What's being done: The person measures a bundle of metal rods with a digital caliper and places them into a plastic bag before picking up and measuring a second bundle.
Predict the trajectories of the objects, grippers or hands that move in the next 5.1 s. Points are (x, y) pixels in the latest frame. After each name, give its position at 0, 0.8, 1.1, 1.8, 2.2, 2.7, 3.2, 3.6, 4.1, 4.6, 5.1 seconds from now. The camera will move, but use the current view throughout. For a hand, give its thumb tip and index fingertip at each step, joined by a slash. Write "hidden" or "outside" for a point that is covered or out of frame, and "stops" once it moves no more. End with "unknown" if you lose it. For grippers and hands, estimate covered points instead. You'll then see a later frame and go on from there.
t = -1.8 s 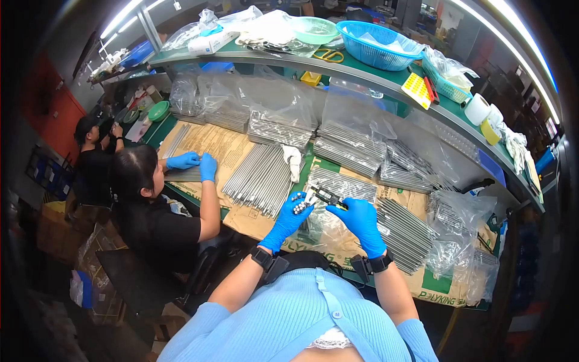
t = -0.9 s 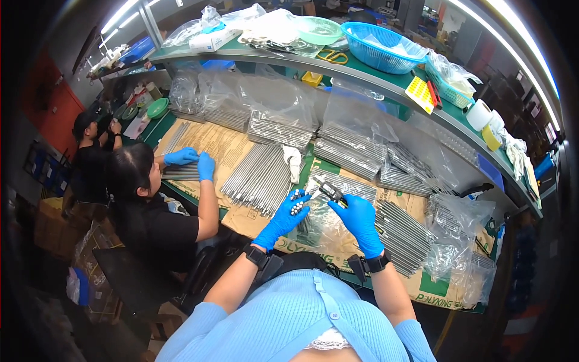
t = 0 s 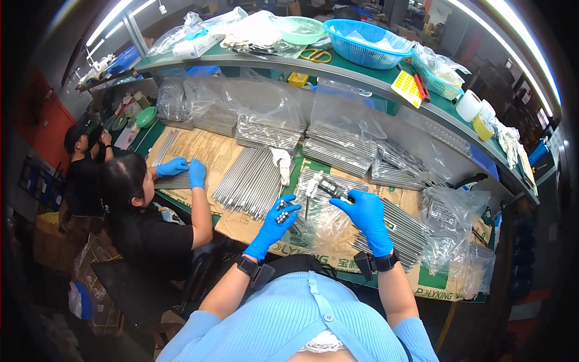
digital caliper: (329, 186) (316, 198) (317, 200) (311, 187) (315, 199) (317, 197) (321, 179) (320, 189) (315, 201) (320, 200) (326, 188)
right hand: (332, 201)/(351, 203) (318, 212)/(334, 212) (320, 213)/(337, 213) (314, 201)/(329, 198) (317, 212)/(332, 212) (320, 211)/(339, 214) (325, 193)/(343, 192) (319, 203)/(334, 202) (317, 214)/(333, 215) (322, 213)/(340, 216) (328, 204)/(347, 205)

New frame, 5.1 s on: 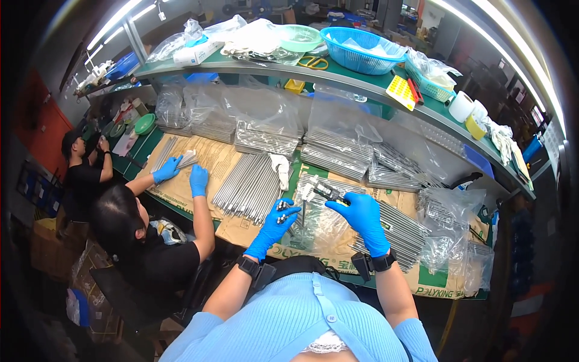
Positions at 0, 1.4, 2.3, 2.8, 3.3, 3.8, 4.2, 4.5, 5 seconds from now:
digital caliper: (326, 191) (316, 204) (317, 190) (312, 206) (306, 212) (323, 204) (326, 184) (313, 190) (326, 193)
bundle of metal rods: (284, 215) (294, 210) (290, 208) (291, 213) (286, 218) (284, 218) (282, 219) (287, 209) (297, 200)
left hand: (297, 218)/(298, 212) (305, 217)/(302, 199) (300, 210)/(302, 198) (302, 217)/(293, 195) (300, 221)/(293, 201) (295, 225)/(295, 207) (291, 224)/(297, 213) (298, 214)/(301, 204) (308, 204)/(310, 198)
right hand: (328, 206)/(347, 206) (320, 217)/(340, 219) (316, 201)/(331, 201) (314, 218)/(330, 216) (310, 226)/(326, 223) (324, 217)/(342, 217) (327, 198)/(345, 199) (314, 201)/(332, 203) (323, 202)/(338, 207)

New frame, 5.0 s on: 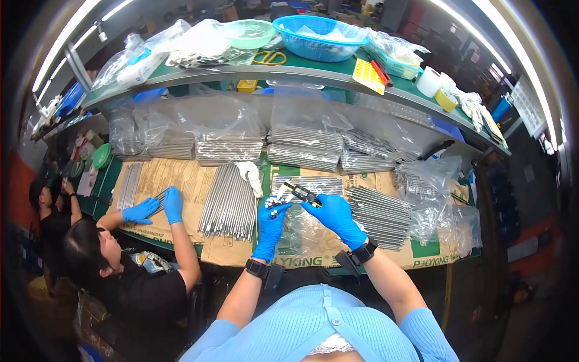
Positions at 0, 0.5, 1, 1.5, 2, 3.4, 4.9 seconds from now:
digital caliper: (303, 194) (374, 224) (403, 261) (412, 277) (415, 261) (341, 203) (292, 198)
bundle of metal rods: (274, 207) (275, 200) (334, 207) (356, 176) (365, 181) (369, 188) (369, 188)
left hand: (286, 208)/(287, 203) (279, 187)/(285, 184) (365, 199)/(367, 202) (380, 192)/(378, 191) (391, 198)/(391, 197) (287, 206)/(288, 200) (280, 217)/(278, 210)
right hand: (302, 205)/(318, 205) (374, 235)/(377, 242) (403, 267)/(402, 276) (412, 284)/(412, 294) (415, 267)/(417, 276) (347, 213)/(354, 211) (300, 209)/(313, 201)

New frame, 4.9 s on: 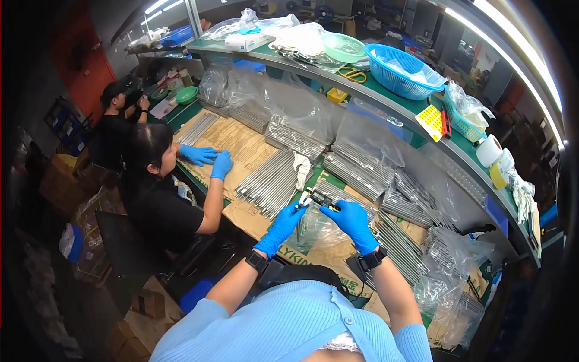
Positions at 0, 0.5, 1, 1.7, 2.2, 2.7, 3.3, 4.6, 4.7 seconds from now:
digital caliper: (322, 199) (326, 200) (317, 208) (329, 212) (369, 232) (407, 320) (407, 319) (391, 285) (391, 285)
single metal rod: (299, 205) (304, 215) (298, 212) (305, 224) (297, 212) (403, 232) hidden hidden hidden
left hand: (304, 212)/(307, 206) (304, 223)/(307, 212) (301, 218)/(302, 206) (296, 232)/(298, 223) (303, 225)/(312, 225) (392, 234)/(410, 241) (394, 258)/(397, 256) (314, 228)/(320, 224) (316, 225)/(322, 221)
right hand: (323, 211)/(338, 212) (326, 213)/(342, 213) (318, 221)/(333, 219) (328, 225)/(345, 226) (365, 243)/(372, 249) (403, 326)/(402, 333) (402, 326)/(403, 333) (389, 295)/(395, 297) (389, 295)/(395, 298)

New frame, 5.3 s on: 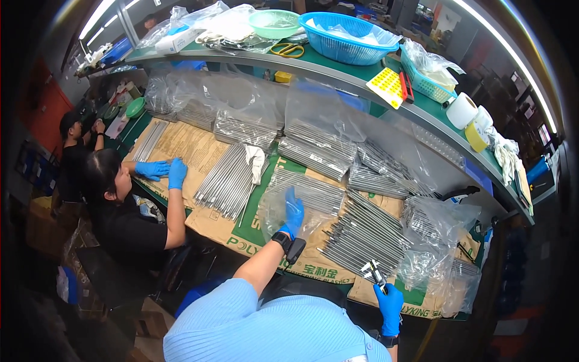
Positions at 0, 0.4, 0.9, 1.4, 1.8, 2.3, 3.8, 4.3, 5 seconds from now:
digital caliper: (377, 276) (375, 275) (376, 279) (371, 278) (367, 282) (356, 281) (341, 287) (337, 294) (322, 291)
bundle of metal rods: hidden hidden hidden hidden (311, 204) (307, 205) (301, 212) (303, 213) (303, 217)
clear plastic bag: (300, 203) (299, 205) (303, 201) (303, 201) (300, 203) (293, 206) (288, 215) (295, 217) (300, 209)
left hand: (296, 199)/(291, 187) (303, 215)/(306, 209) (292, 198)/(295, 193) (297, 197)/(301, 191) (292, 202)/(295, 199) (285, 197)/(287, 194) (282, 209)/(280, 204) (275, 214)/(274, 211) (277, 221)/(278, 217)
right hand: (376, 287)/(384, 290) (375, 286)/(383, 288) (374, 289)/(383, 290) (370, 289)/(380, 289) (366, 292)/(376, 292) (354, 292)/(365, 290) (338, 298)/(350, 297) (334, 304)/(345, 303) (318, 299)/(329, 303)

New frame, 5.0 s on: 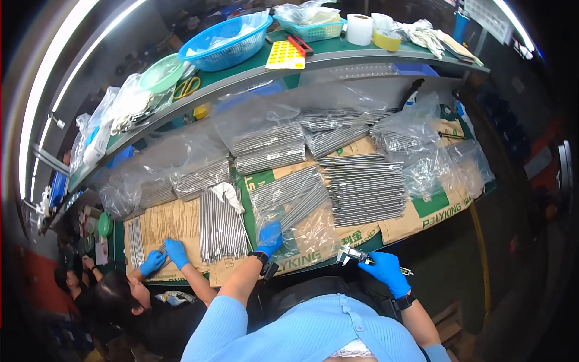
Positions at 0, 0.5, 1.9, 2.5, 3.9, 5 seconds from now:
digital caliper: (358, 256) (341, 255) (260, 226) (254, 206) (305, 209) (259, 212)
bundle of metal rods: (299, 212) (301, 224) hidden (265, 223) (261, 227) (260, 225)
left hand: (280, 230)/(279, 228) (294, 250)/(292, 253) (284, 237)/(286, 230) (274, 221)/(261, 206) (270, 221)/(268, 217) (270, 223)/(257, 210)
right hand: (361, 265)/(371, 261) (344, 268)/(355, 263) (264, 233)/(261, 225) (258, 214)/(260, 210) (310, 220)/(315, 215) (262, 224)/(263, 216)

